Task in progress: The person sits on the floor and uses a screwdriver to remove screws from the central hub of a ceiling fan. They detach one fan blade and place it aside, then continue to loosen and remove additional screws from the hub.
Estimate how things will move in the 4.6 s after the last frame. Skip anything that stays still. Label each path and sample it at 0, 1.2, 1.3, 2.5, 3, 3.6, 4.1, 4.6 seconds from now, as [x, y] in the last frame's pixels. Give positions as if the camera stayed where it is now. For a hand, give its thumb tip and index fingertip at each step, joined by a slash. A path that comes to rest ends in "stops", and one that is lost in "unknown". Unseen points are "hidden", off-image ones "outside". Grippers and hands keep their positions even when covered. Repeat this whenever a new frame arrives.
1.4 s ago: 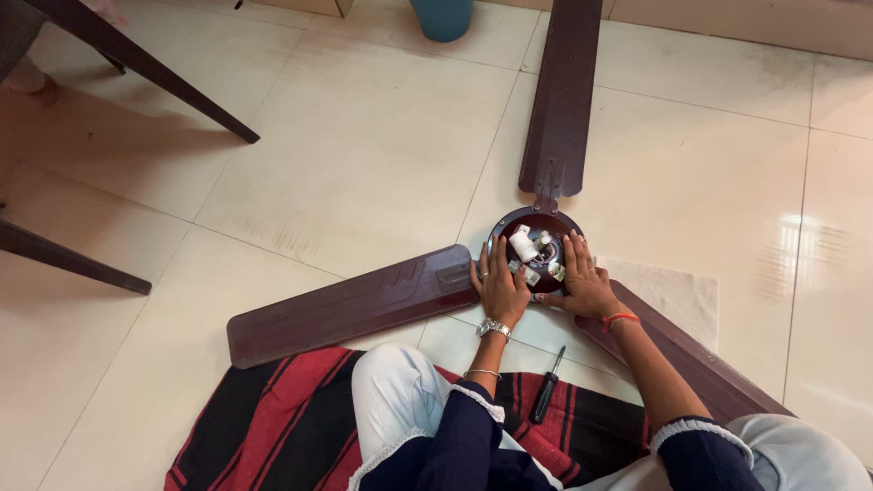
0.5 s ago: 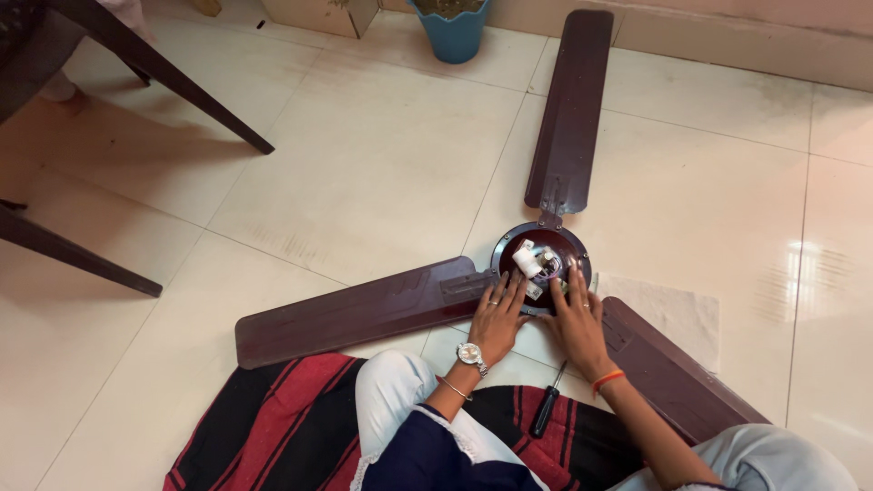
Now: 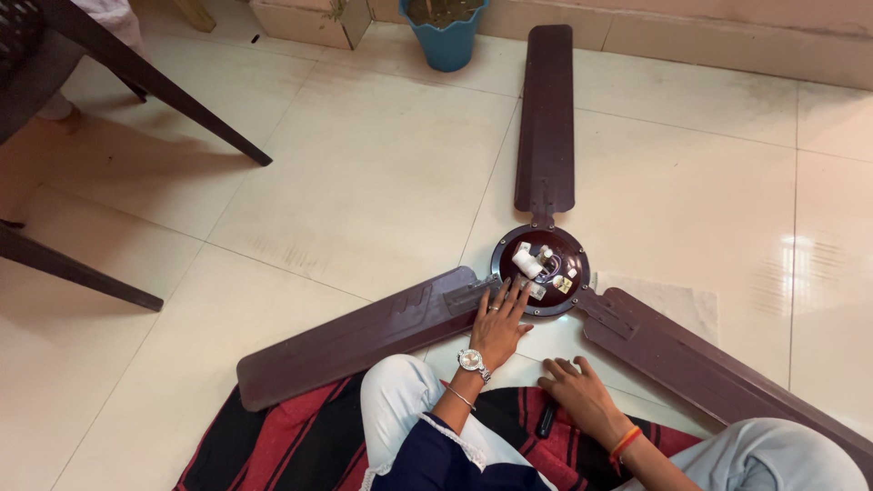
black-handled screwdriver: [548, 413] [585, 307] [584, 305] [580, 304] [579, 305] [580, 308] [588, 298] [557, 289]
left hand: [532, 327]/[528, 284] [517, 293]/[515, 281] [516, 292]/[515, 282] [525, 307]/[526, 287] [526, 305]/[523, 281] [525, 303]/[514, 272] [528, 327]/[516, 287] [529, 324]/[524, 306]
right hand: [567, 399]/[543, 381] [586, 310]/[569, 314] [587, 309]/[567, 311] [583, 307]/[563, 310] [580, 305]/[561, 312] [580, 305]/[565, 313] [582, 301]/[574, 295] [555, 295]/[568, 255]

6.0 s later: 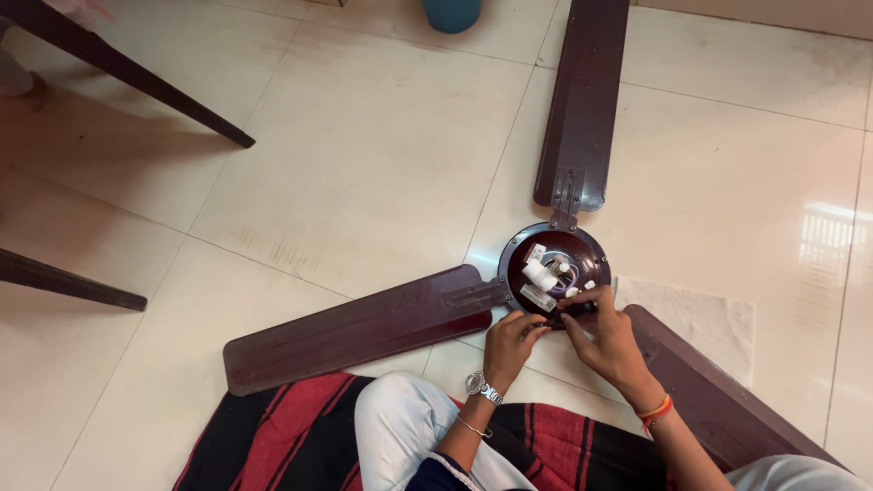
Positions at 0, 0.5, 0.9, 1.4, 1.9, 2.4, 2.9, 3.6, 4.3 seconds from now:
black-handled screwdriver: [563, 315] [555, 330] [546, 327] [542, 326] [541, 328] [549, 337] [544, 336] [549, 336] [555, 327]
left hand: [548, 329]/[542, 319] [544, 331]/[543, 321] [547, 333]/[544, 318] [546, 333]/[541, 319] [542, 337]/[543, 322] [551, 343]/[547, 326] [553, 347]/[545, 325] [549, 343]/[544, 320] [552, 338]/[555, 316]
right hand: [566, 318]/[580, 298] [549, 333]/[577, 333] [541, 320]/[562, 335] [545, 326]/[563, 325] [546, 340]/[551, 337] [553, 352]/[526, 315] [570, 342]/[544, 330] [562, 355]/[549, 325] [555, 343]/[544, 313]

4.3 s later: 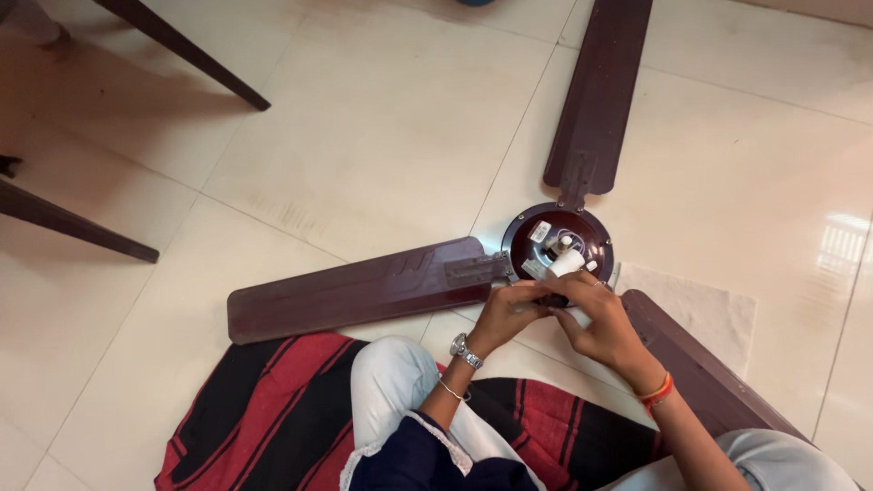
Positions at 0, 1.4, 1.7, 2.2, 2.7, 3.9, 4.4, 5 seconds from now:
left hand: [550, 312]/[554, 291] [555, 313]/[559, 286] [553, 311]/[558, 284] [553, 311]/[556, 281] [554, 315]/[558, 289] [553, 330]/[560, 301] [541, 312]/[541, 291] [543, 306]/[541, 297]
right hand: [551, 313]/[542, 283] [552, 319]/[560, 277] [553, 319]/[559, 276] [556, 312]/[544, 291] [557, 318]/[540, 298] [545, 330]/[554, 287] [586, 313]/[572, 295] [556, 316]/[568, 256]

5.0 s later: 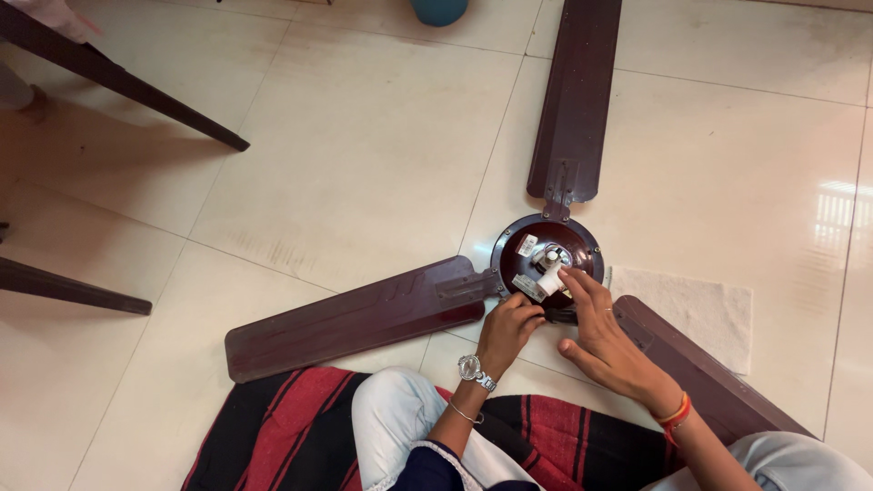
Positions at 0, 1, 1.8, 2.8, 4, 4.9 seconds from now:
left hand: [544, 321]/[540, 311] [544, 321]/[542, 311] [551, 330]/[557, 294] [557, 330]/[562, 294] [548, 321]/[553, 299] [547, 321]/[554, 295]
right hand: [555, 339]/[562, 274] [566, 334]/[531, 319] [559, 326]/[537, 302] [551, 330]/[550, 288] [558, 329]/[555, 285] [551, 328]/[548, 295]

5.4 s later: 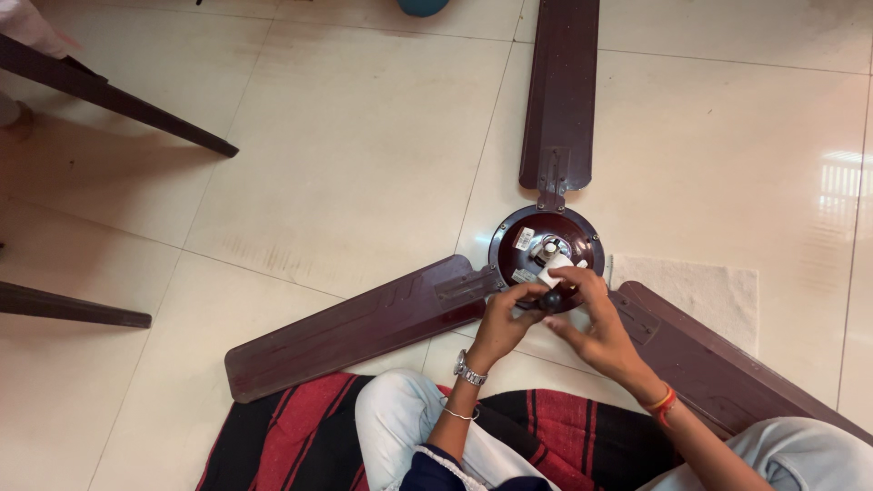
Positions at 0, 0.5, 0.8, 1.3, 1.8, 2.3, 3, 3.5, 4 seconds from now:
black-handled screwdriver: [547, 301] [546, 306] [553, 298] [556, 299] [564, 315] [558, 317] stops
left hand: [546, 313]/[549, 291] [545, 318]/[549, 293] [546, 315]/[553, 289] [542, 310]/[552, 290] [553, 320]/[563, 300] [553, 326]/[553, 301] [553, 324]/[561, 307] [549, 319]/[558, 302] [540, 328]/[535, 303]
right hand: [551, 322]/[556, 278] [550, 323]/[558, 284] [560, 310]/[556, 284] [560, 315]/[549, 285] [552, 317]/[577, 266] [543, 329]/[549, 291] [552, 332]/[550, 319] [570, 334]/[544, 318] [551, 330]/[542, 300]

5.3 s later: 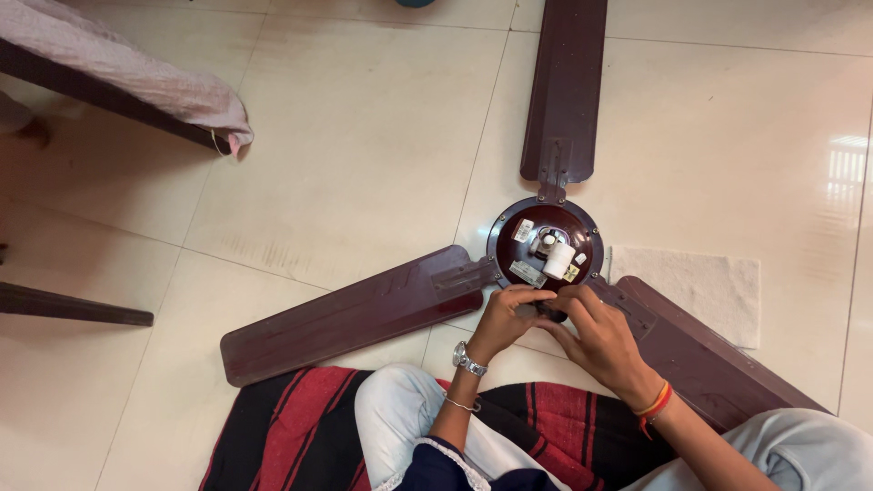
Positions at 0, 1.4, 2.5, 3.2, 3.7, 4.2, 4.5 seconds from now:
right hand: [542, 328]/[554, 304] [550, 322]/[545, 293] [540, 328]/[545, 300] [543, 327]/[553, 291] [555, 317]/[549, 294] stops

